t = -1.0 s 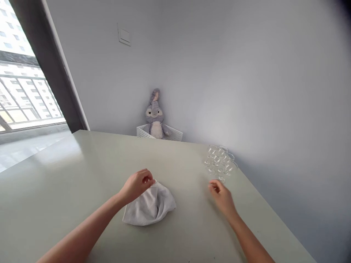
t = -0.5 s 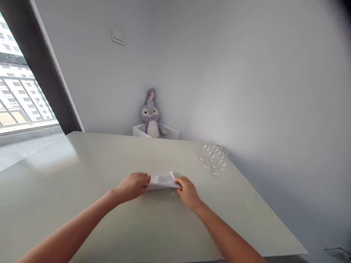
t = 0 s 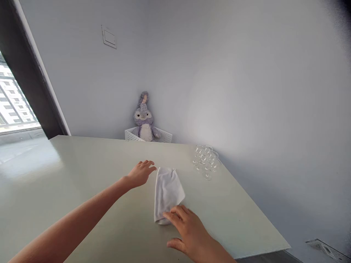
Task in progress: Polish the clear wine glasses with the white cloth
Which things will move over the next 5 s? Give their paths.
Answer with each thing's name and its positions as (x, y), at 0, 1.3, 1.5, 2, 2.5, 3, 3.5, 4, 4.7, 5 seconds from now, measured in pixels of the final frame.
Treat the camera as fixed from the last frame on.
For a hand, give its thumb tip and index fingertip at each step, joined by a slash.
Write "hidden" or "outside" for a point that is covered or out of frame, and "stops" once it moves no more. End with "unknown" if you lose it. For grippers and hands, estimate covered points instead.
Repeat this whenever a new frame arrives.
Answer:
white cloth: (167, 194) (156, 201) (155, 201) (158, 189) (166, 201) (173, 176) (120, 153) outside (120, 164) (174, 196)
left hand: (146, 172)/(156, 171) (133, 208)/(136, 207) (129, 207)/(133, 208) (129, 192)/(131, 192) (148, 188)/(159, 187) (178, 179)/(181, 171) (125, 151)/(124, 147) (6, 176)/outside (128, 162)/(127, 157) (182, 203)/(184, 190)
right hand: (172, 233)/(166, 215) (169, 186)/(165, 187) (171, 178)/(168, 174) (184, 172)/(187, 177) (190, 172)/(190, 175) (194, 173)/(193, 175) (193, 174)/(192, 176) (191, 175)/(191, 177) (186, 174)/(186, 176) (189, 174)/(190, 177)

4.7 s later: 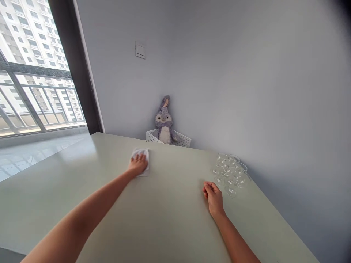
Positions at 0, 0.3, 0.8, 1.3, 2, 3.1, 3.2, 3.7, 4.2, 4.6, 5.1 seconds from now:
white cloth: (140, 161) (190, 204) (112, 183) (64, 201) (174, 220) (193, 166) (191, 177) (261, 239) (237, 241) (220, 226) (220, 226)
clear wine glass: (234, 183) (234, 183) (234, 183) (234, 183) (234, 183) (234, 183) (234, 183) (234, 183) (234, 183) (235, 182) (206, 184)
left hand: (147, 161)/(146, 155) (198, 214)/(202, 200) (120, 183)/(122, 173) (77, 202)/(79, 189) (155, 194)/(163, 184) (155, 187)/(157, 189) (155, 187)/(157, 189) (157, 188)/(158, 190) (157, 189)/(159, 189) (158, 187)/(161, 186) (200, 188)/(200, 177)
right hand: (204, 182)/(204, 185) (209, 183)/(208, 187) (209, 185)/(209, 186) (208, 183)/(208, 186) (167, 216)/(171, 194) (187, 164)/(193, 159) (185, 175)/(190, 167) (246, 227)/(248, 211) (220, 228)/(221, 207) (235, 188)/(235, 183) (228, 184)/(225, 177)

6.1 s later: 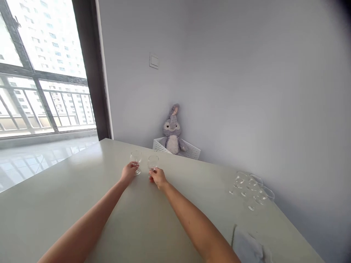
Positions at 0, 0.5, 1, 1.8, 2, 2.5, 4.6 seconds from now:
clear wine glass: (235, 186) (235, 186) (209, 186) (164, 186) (141, 182) (126, 171) (127, 166)
clear wine glass: hidden (257, 197) (257, 197) (257, 195) (250, 194) (166, 184) (140, 169)
left hand: (139, 167)/(139, 164) (126, 174)/(126, 166) (153, 194)/(154, 187) (166, 192)/(165, 190) (146, 186)/(145, 184) (130, 175)/(130, 177) unknown
right hand: (149, 171)/(150, 171) (207, 184)/(209, 183) unknown

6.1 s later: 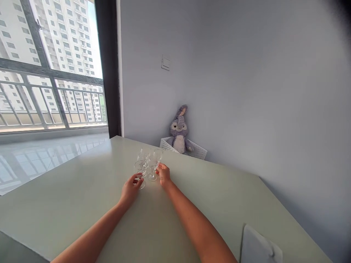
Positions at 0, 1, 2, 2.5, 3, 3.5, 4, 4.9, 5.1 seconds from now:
white cloth: (261, 247) (220, 243) (300, 227) (243, 242) outside (248, 225) (229, 214) (233, 234) (225, 229)
clear wine glass: (140, 174) (143, 171) (143, 171) (143, 171) (143, 171) (143, 171) (146, 174) (191, 191) (190, 193)
right hand: (156, 167)/(156, 163) outside/(187, 223) (279, 215)/(283, 209) (209, 233)/(211, 211) outside/(221, 261) (234, 213)/(230, 206) (223, 197)/(211, 194) (207, 210)/(203, 194) (200, 216)/(200, 194)

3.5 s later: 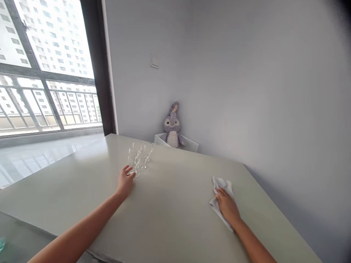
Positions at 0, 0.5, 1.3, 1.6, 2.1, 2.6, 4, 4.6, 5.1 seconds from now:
white cloth: (223, 199) (194, 185) (184, 199) (182, 197) (198, 197) (201, 202) (190, 198) (195, 194) (198, 181)
clear wine glass: (134, 164) (137, 165) (177, 177) (176, 178) (190, 182) (187, 192) (185, 185) (187, 186) (179, 172)
left hand: (136, 172)/(131, 165) (145, 169)/(139, 165) (177, 179)/(177, 169) (178, 182)/(180, 172) (181, 181)/(191, 176) (189, 189)/(184, 197) (182, 187)/(179, 183) (183, 188)/(175, 191) (175, 181)/(168, 187)
right hand: (216, 194)/(214, 190) (203, 179)/(194, 177) (187, 188)/(185, 176) (182, 194)/(183, 177) (193, 185)/(192, 184) (196, 195)/(194, 194) (190, 186)/(187, 185) (191, 196)/(189, 189) (196, 187)/(196, 173)

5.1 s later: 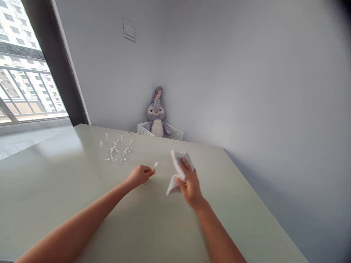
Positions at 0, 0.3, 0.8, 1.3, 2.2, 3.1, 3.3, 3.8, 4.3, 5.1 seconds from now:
white cloth: (179, 171) (168, 197) (172, 182) (167, 173) hidden (163, 186) (163, 184) (165, 181) (153, 193) (154, 193)
clear wine glass: (161, 163) (168, 180) (169, 181) (164, 175) (155, 175) (151, 174) (152, 173) (152, 171) (153, 166) (193, 158)
left hand: (156, 172)/(149, 179) (159, 184)/(156, 189) (160, 185)/(165, 178) (158, 179)/(157, 183) (162, 183)/(160, 171) (159, 178)/(156, 169) (155, 172)/(153, 167) (153, 171)/(151, 166) (145, 162)/(147, 161) (157, 174)/(154, 161)
right hand: (177, 177)/(177, 162) (166, 176)/(165, 179) (184, 168)/(179, 174) (177, 173)/(165, 173) unknown

